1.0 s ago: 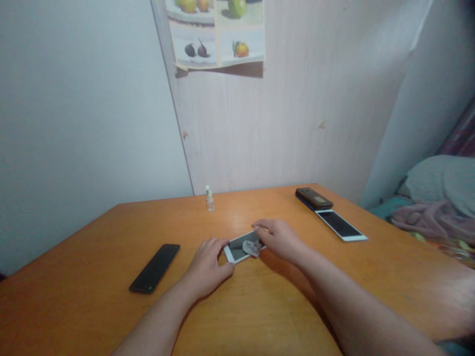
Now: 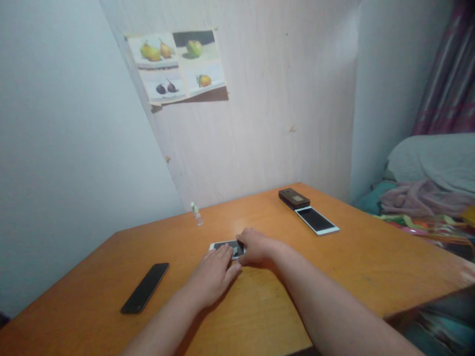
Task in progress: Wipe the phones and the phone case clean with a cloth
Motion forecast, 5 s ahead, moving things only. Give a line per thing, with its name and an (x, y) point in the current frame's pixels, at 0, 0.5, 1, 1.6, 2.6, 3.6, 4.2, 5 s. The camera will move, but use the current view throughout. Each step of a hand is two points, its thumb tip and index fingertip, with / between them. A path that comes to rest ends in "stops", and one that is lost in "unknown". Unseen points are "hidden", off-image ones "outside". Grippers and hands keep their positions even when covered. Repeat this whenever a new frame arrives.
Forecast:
small grey cleaning cloth: (234, 250) hidden hidden hidden hidden hidden hidden (245, 248)
left hand: (241, 266)/(238, 253) (243, 266)/(236, 251) (245, 268)/(236, 252) (242, 272)/(230, 250) (239, 271)/(226, 248) (249, 271)/(237, 245) (253, 278)/(244, 248) (258, 285)/(248, 249)

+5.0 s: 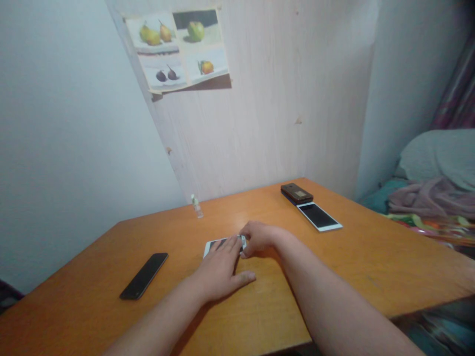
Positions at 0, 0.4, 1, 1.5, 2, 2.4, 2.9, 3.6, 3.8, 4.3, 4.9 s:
small grey cleaning cloth: (243, 241) (243, 241) (243, 241) (235, 242) (228, 243) (221, 247) (219, 242) (231, 252) (233, 251) (237, 247) (241, 243)
left hand: (255, 278)/(246, 242) (259, 278)/(249, 241) (258, 269)/(245, 237) (252, 269)/(236, 240) (247, 274)/(231, 244) (242, 279)/(224, 248) (236, 269)/(222, 244) (246, 290)/(235, 252) (244, 271)/(231, 244) (251, 270)/(238, 242) (255, 276)/(245, 243)

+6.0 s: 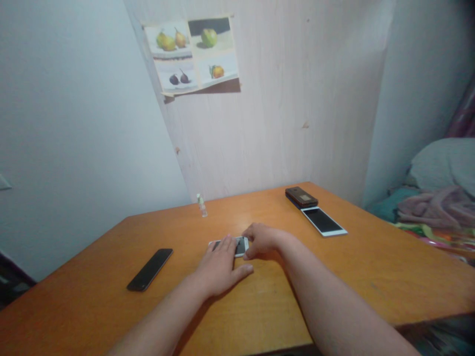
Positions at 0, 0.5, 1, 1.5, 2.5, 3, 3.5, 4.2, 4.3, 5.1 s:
white smartphone: (235, 246) (224, 246) (226, 246) (226, 247) (227, 246) (230, 246) (231, 246) (225, 246) (230, 247) (224, 250)
small grey cleaning cloth: (245, 243) (244, 243) (240, 247) (242, 250) (236, 248) (230, 249) (233, 248) (240, 247) (238, 248) (230, 249)
left hand: (251, 268)/(238, 240) (259, 276)/(245, 243) (257, 282)/(243, 246) (263, 288)/(245, 247) (253, 284)/(237, 249) (251, 281)/(233, 248) (254, 280)/(236, 248) (258, 275)/(245, 249) (249, 266)/(246, 253) (213, 263)/(216, 242)
right hand: (248, 260)/(249, 250) (246, 261)/(248, 249) (246, 262)/(249, 250) (246, 260)/(249, 248) (245, 261)/(248, 249) (245, 261)/(249, 249) (245, 260)/(248, 249) (245, 262)/(247, 250) (245, 261)/(247, 249) (231, 243)/(233, 240)

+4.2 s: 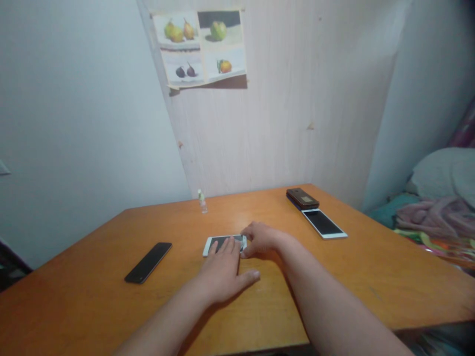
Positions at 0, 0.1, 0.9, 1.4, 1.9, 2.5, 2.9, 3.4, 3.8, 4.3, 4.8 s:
white smartphone: (224, 243) (229, 244) (223, 247) (229, 250) (227, 252) (226, 253) (224, 254) (225, 253) (234, 250) stops
small grey cleaning cloth: (240, 244) (237, 246) (229, 246) (236, 242) (231, 246) (225, 246) (223, 245) (222, 243) (245, 238) (243, 241) (239, 245)
left hand: (257, 273)/(245, 247) (248, 264)/(246, 251) (212, 259)/(216, 239) (221, 264)/(222, 241) (224, 264)/(220, 248) stops
right hand: (244, 259)/(247, 248) (244, 259)/(247, 247) (230, 240)/(233, 237) (238, 243)/(235, 244) (233, 246)/(232, 250) (226, 245)/(227, 249) (225, 248)/(225, 251) (225, 245)/(224, 246) (246, 237)/(247, 240) (246, 241)/(246, 243) (241, 242)/(241, 245)

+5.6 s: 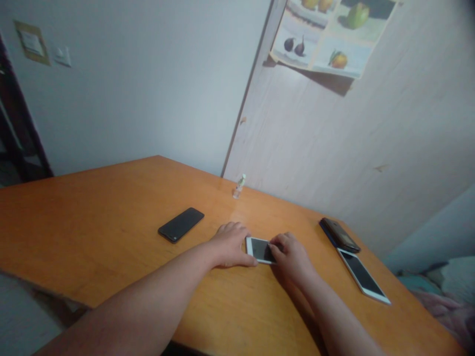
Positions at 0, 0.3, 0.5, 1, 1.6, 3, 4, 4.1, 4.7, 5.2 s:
small grey cleaning cloth: (270, 244) (271, 244) (264, 247) (263, 249) (265, 250) (272, 256) (282, 247) (280, 246) (261, 247) (263, 244)
right hand: (273, 246)/(270, 248) (274, 245)/(270, 246) (268, 249)/(265, 249) (267, 250)/(263, 251) (272, 253)/(268, 254) (275, 259)/(276, 261) (283, 249)/(283, 251) (282, 249)/(281, 251) (268, 250)/(264, 253) (270, 248)/(264, 251)

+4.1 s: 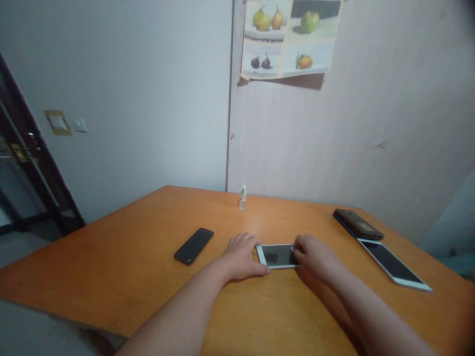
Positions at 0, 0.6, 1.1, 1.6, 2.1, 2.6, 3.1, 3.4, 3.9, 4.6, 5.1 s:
small grey cleaning cloth: (294, 248) (274, 254) (275, 249) (279, 248) (287, 246) (288, 246) (285, 246) (278, 248) (276, 249) (289, 249) (282, 251)
right hand: (296, 251)/(295, 254) (281, 255)/(278, 259) (283, 252)/(279, 256) (287, 252)/(280, 254) (293, 249)/(287, 250) (293, 248)/(288, 250) (290, 249)/(285, 250) (285, 251)/(280, 252) (283, 252)/(278, 252) (295, 251)/(290, 252) (289, 256)/(284, 256)

